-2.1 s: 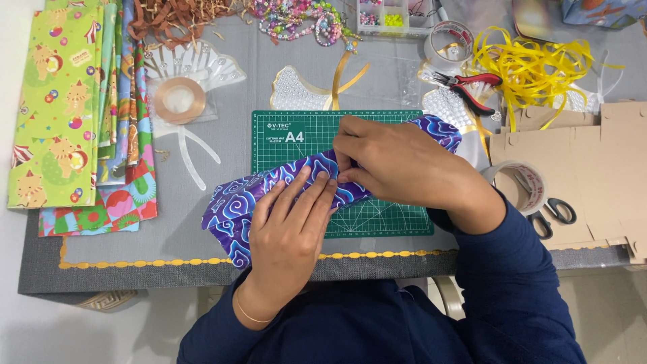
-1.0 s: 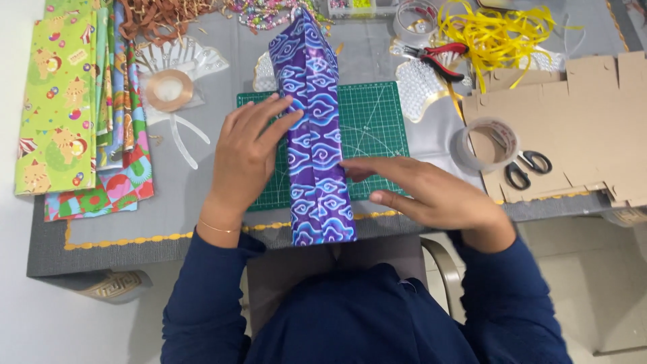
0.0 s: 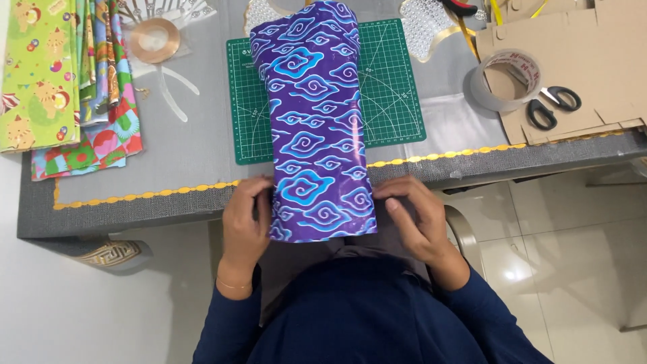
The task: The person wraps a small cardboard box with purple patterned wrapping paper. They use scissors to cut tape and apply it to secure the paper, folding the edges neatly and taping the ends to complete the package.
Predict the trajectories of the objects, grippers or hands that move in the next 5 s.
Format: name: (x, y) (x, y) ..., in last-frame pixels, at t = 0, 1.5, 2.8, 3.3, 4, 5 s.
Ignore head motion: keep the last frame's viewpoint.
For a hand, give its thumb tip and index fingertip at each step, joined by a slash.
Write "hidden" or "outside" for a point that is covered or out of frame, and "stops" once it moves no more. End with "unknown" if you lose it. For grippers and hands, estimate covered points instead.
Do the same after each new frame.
box wrapped in purple patterned paper: (315, 126) (324, 112) (324, 111) (325, 113) (327, 112) (332, 107)
left hand: (267, 193)/(274, 184) (297, 173)/(317, 168) (295, 200)/(296, 191) (310, 176)/(325, 168) (312, 178)/(333, 174) (316, 169)/(324, 182)
right hand: (387, 200)/(375, 194) (366, 165)/(359, 164) (374, 163)/(360, 154) (366, 173)/(349, 173) (350, 204)/(371, 199) (361, 196)/(366, 187)

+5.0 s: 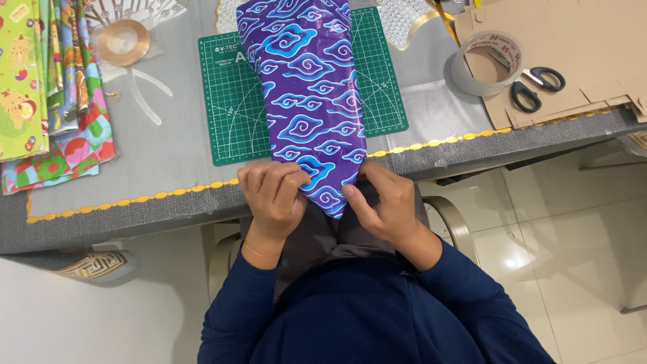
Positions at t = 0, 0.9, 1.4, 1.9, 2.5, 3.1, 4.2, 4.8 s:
box wrapped in purple patterned paper: (309, 99) (311, 95) (311, 93) (314, 92) (310, 91) (317, 90) (326, 103) (336, 103)
left hand: (298, 164)/(307, 175) (302, 179)/(315, 178) (312, 181)/(316, 184) (324, 194)/(325, 179) (334, 168)/(320, 123) (308, 166)/(311, 155) (307, 166)/(277, 133) (280, 170)/(290, 152)
right hand: (345, 188)/(350, 179) (344, 177)/(354, 178) (343, 174)/(346, 176) (337, 174)/(342, 170) (336, 192)/(334, 187) (336, 178)/(330, 180) (358, 170)/(373, 137) (375, 174)/(369, 141)

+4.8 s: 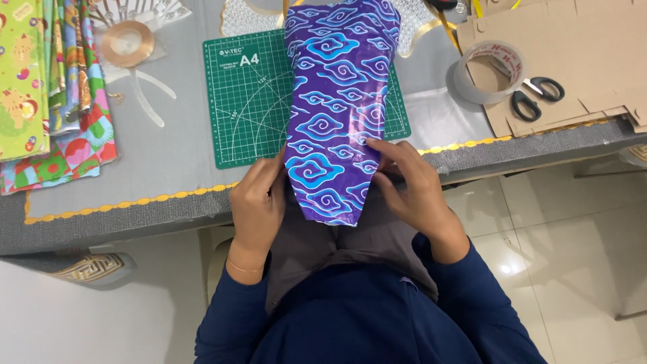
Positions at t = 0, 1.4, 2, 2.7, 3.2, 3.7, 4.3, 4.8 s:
left hand: (283, 167)/(293, 150) (338, 196)/(285, 164) (282, 174)/(264, 139) (307, 165)/(280, 135) (297, 175)/(309, 175) (322, 206)/(299, 200) (294, 196)/(256, 164) (316, 191)/(303, 188)
right hand: (375, 173)/(369, 140) (357, 166)/(368, 127) (359, 162)/(368, 125) (364, 155)/(362, 138) (375, 169)/(370, 172) (358, 205)/(379, 198) (393, 188)/(396, 180) (380, 187)/(389, 186)

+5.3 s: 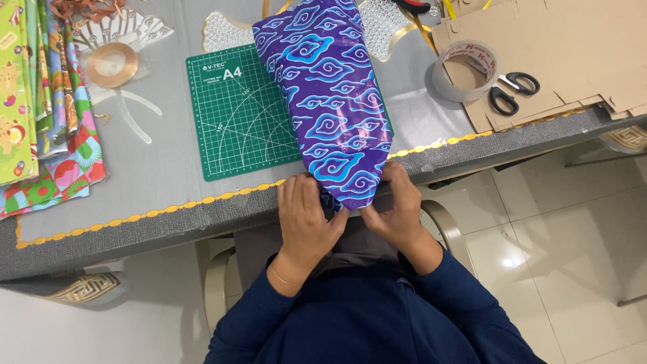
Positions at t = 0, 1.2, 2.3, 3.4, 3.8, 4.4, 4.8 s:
box wrapped in purple patterned paper: (328, 102) (336, 100) (339, 105) (346, 95) stops
left hand: (338, 196)/(324, 187) (350, 190)/(352, 191) (344, 190)/(336, 194) (329, 185)/(344, 175) (341, 194)/(339, 174) (347, 191)/(339, 200) (367, 187)/(340, 196)
right hand: (355, 186)/(368, 180) (373, 192)/(383, 197) (374, 199)/(385, 204) (376, 179)/(377, 178) (352, 179)/(358, 179) (358, 184)/(351, 174) (360, 188)/(368, 177)

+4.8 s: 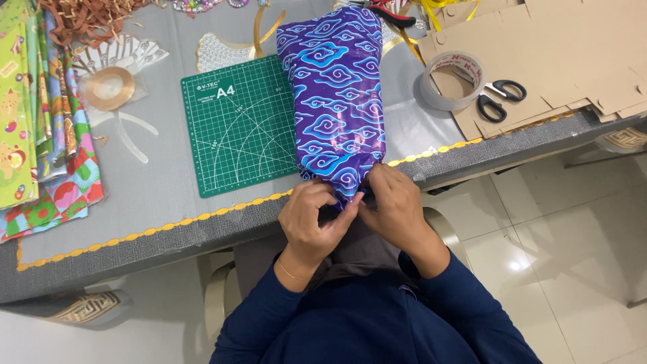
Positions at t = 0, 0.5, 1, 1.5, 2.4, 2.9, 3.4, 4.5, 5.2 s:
left hand: (361, 193)/(335, 203) (355, 222)/(363, 206) (343, 188)/(357, 184) (318, 174)/(339, 169) (334, 177)/(349, 168) (338, 179)/(344, 176) (341, 188)/(351, 188) (340, 169)/(355, 167) (340, 166)/(354, 162)
right hand: (356, 195)/(363, 184) (353, 191)/(357, 182) (350, 188)/(346, 182) (365, 199)/(362, 203) (377, 206)/(378, 195) (348, 180)/(353, 180) (358, 181)/(344, 169) (357, 193)/(349, 195) (354, 192)/(358, 185)

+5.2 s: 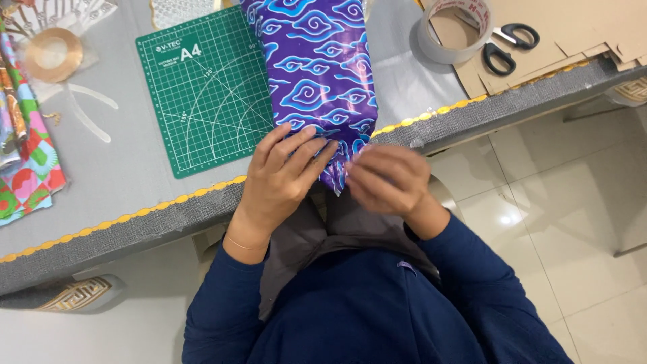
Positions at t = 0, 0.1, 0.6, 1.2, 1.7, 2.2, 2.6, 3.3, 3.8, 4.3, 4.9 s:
box wrapped in purple patterned paper: (316, 67) (317, 65) (312, 59) (308, 54) (307, 58) (311, 54) (312, 55) (306, 76) (301, 70) (299, 67) (288, 74)
left hand: (324, 147)/(340, 142) (317, 146)/(334, 140) (294, 141)/(291, 113) (318, 142)/(281, 107) (305, 140)/(299, 114) (315, 154)/(318, 134) (329, 157)/(325, 159) (300, 175)/(292, 172) (289, 173)/(258, 173) (308, 160)/(304, 160) (316, 147)/(310, 149)
right hand: (342, 175)/(346, 167) (341, 151)/(348, 134) (331, 128)/(333, 108) (339, 139)/(341, 119) (328, 151)/(336, 153) (331, 152)/(341, 148) (333, 159)/(343, 156) (334, 153)/(338, 150) (309, 159)/(317, 161) (312, 154)/(313, 149) outside/(427, 363)

